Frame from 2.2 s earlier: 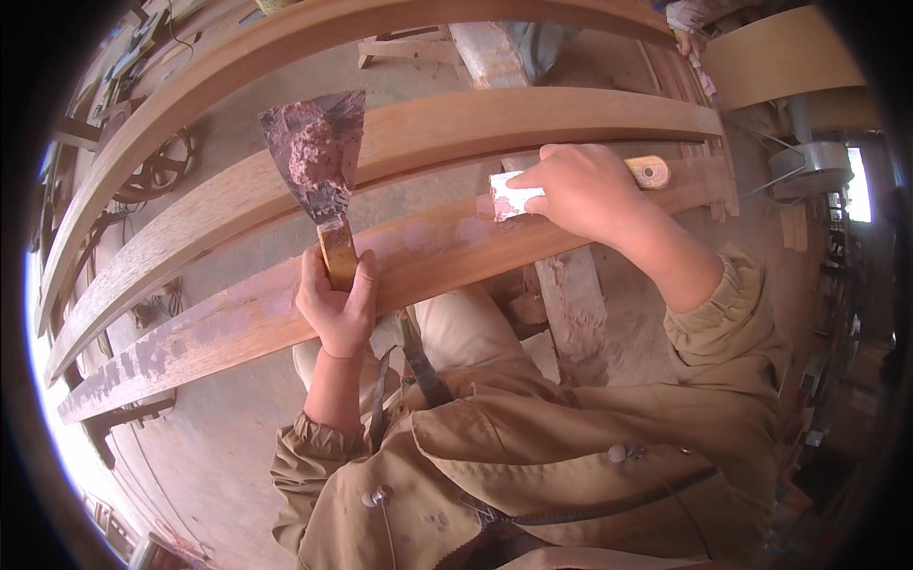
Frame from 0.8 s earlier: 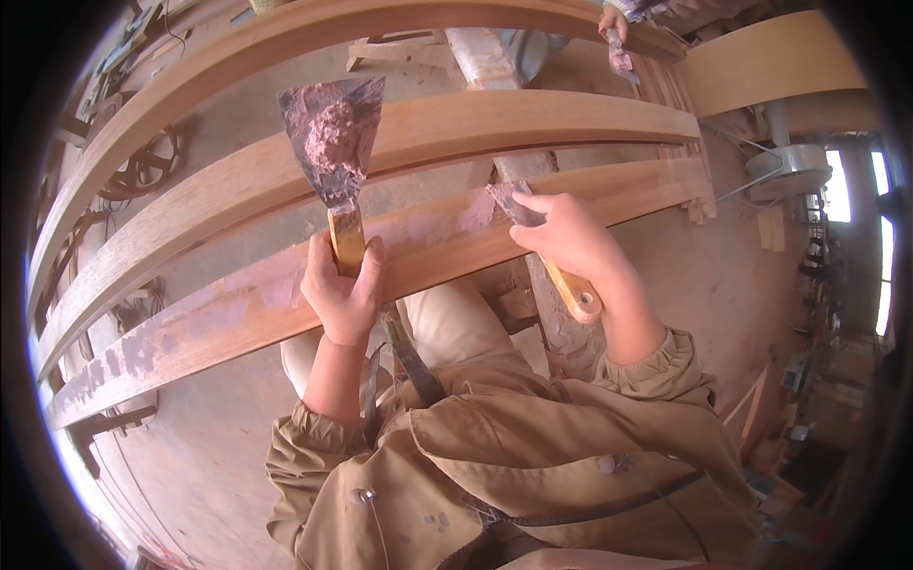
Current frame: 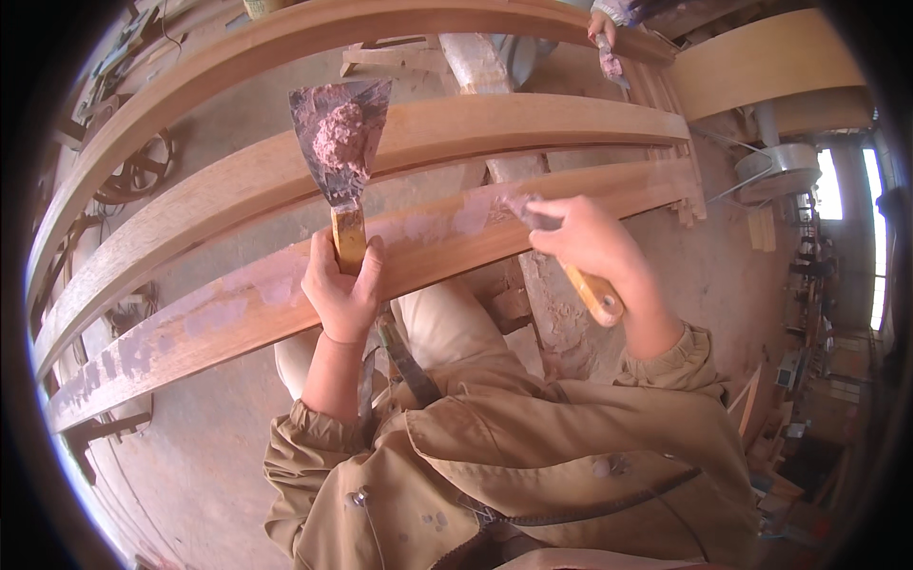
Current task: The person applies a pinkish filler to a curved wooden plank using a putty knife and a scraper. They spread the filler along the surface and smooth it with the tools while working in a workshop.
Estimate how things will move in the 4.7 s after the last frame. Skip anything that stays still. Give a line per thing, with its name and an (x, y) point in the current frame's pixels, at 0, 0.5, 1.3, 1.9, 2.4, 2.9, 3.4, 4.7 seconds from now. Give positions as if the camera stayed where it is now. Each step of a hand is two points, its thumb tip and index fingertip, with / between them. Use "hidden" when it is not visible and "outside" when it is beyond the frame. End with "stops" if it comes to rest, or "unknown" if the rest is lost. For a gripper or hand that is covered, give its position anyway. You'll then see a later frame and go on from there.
wide scraper loaded with pink filler: (344, 181) (332, 185) (329, 184) (331, 179) (323, 182) (319, 183) (321, 184) (329, 183)
narrow putty knife with yellow handle: (565, 258) (563, 275) (555, 275) (541, 260) (559, 257) (568, 251) (576, 249) (572, 271)
left hand: (375, 236)/(353, 237) (368, 237)/(344, 239) (364, 237)/(342, 241) stops
right hand: (540, 237)/(534, 209) (541, 254)/(537, 217) (524, 262)/(507, 228) (516, 247)/(504, 215) (544, 242)/(543, 209) (548, 238)/(539, 212) (550, 231)/(538, 206) (550, 264)/(533, 228)

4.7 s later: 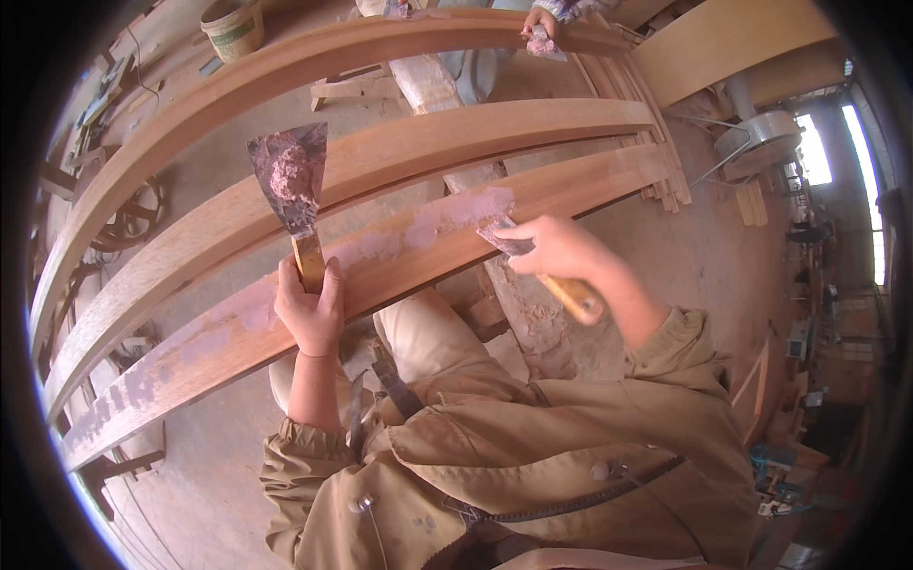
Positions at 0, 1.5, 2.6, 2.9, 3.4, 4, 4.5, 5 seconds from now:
wide scraper loaded with pink filler: (300, 212) (288, 213) (293, 211) (288, 215) (280, 213) stops
narrow putty knife with yellow handle: (542, 271) (543, 279) (565, 223) (587, 248) (577, 241) (608, 216) (614, 209) (590, 238)
right hand: (518, 266)/(500, 233) (531, 269)/(523, 227) (551, 210)/(536, 187) (569, 237)/(547, 216) (567, 234)/(567, 199) (591, 202)/(595, 206) (595, 202)/(584, 195) (578, 228)/(577, 199)

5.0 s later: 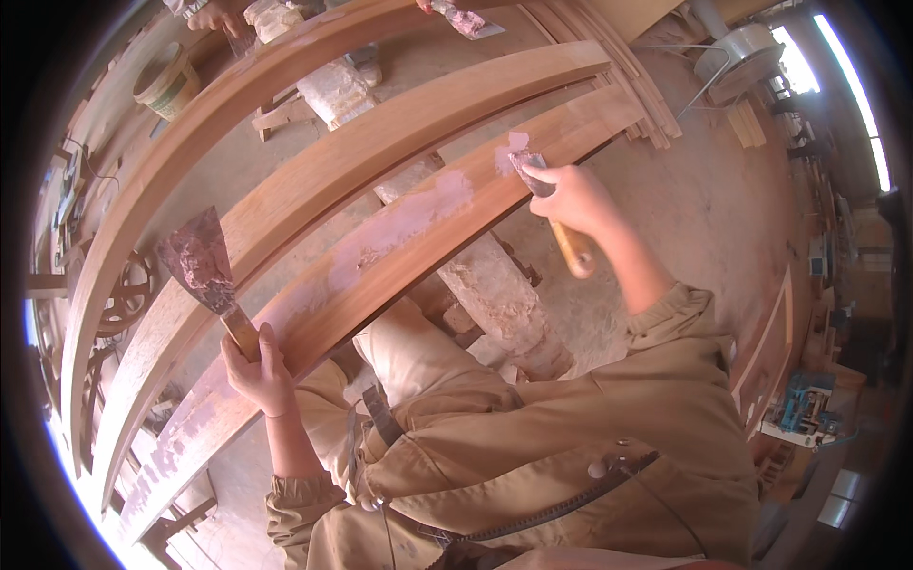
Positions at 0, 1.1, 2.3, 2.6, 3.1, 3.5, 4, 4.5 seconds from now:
narrow putty knife with yellow handle: (553, 212) (584, 160) (575, 160) (585, 155) (576, 155) (559, 171) (546, 229) (552, 227)
right hand: (537, 205)/(531, 170) (562, 149)/(554, 131) (557, 153)/(550, 145) (562, 145)/(553, 132) (557, 143)/(553, 131) (538, 157)/(540, 150) (533, 227)/(518, 187) (536, 216)/(520, 187)

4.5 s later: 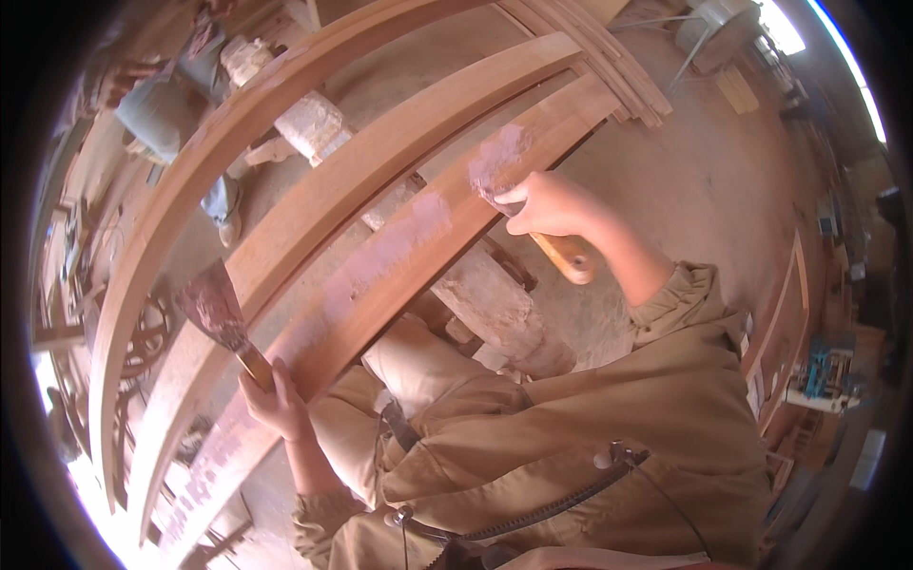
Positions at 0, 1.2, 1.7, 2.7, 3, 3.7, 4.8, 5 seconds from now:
wide scraper loaded with pink filler: (231, 331) (434, 218) (467, 205) (409, 128) (413, 127) stops
narrow putty knife with yellow handle: (536, 234) (547, 241) (534, 235) (545, 199) (549, 181) (547, 187) (565, 163) (545, 176)
left hand: (274, 359)/(267, 368) (412, 265)/(400, 252) (452, 245)/(432, 227) (403, 158)/(390, 136) (404, 159)/(390, 137) (405, 157)/(392, 134) (404, 157)/(398, 127) (403, 157)/(396, 128)
right hand: (518, 226)/(501, 198) (525, 225)/(509, 190) (516, 207)/(501, 181) (529, 178)/(529, 165) (532, 161)/(533, 144) (532, 171)/(530, 158) (551, 148)/(549, 135) (533, 158)/(536, 143)

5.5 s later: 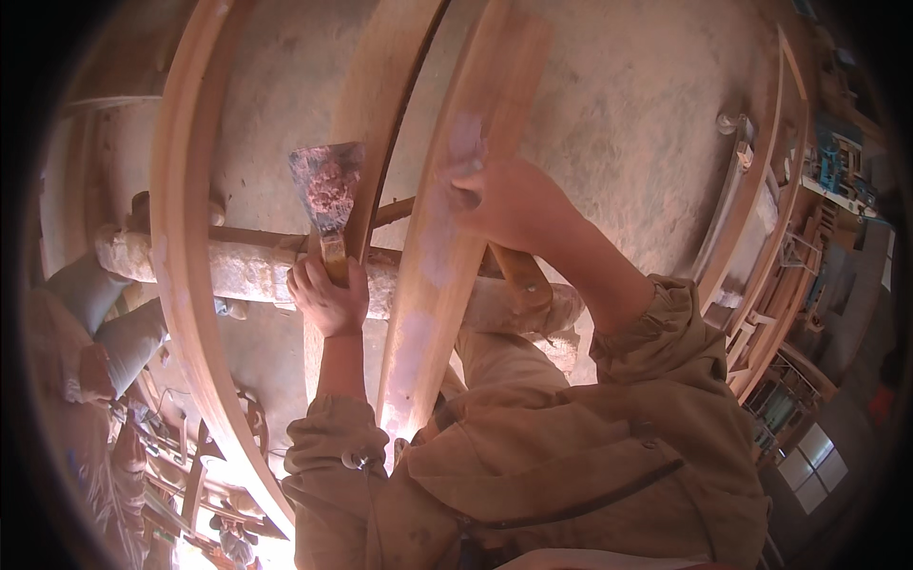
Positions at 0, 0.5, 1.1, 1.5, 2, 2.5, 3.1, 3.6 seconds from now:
narrow putty knife with yellow handle: (502, 239) (517, 207) (531, 189) (516, 206) (511, 153) (516, 154) (540, 150) (519, 137)
right hand: (465, 206)/(458, 167) (488, 200)/(480, 162) (501, 173)/(489, 146) (482, 178)/(476, 138) (486, 145)/(476, 119) (493, 135)/(488, 98) (505, 131)/(496, 101) (494, 122)/(501, 112)

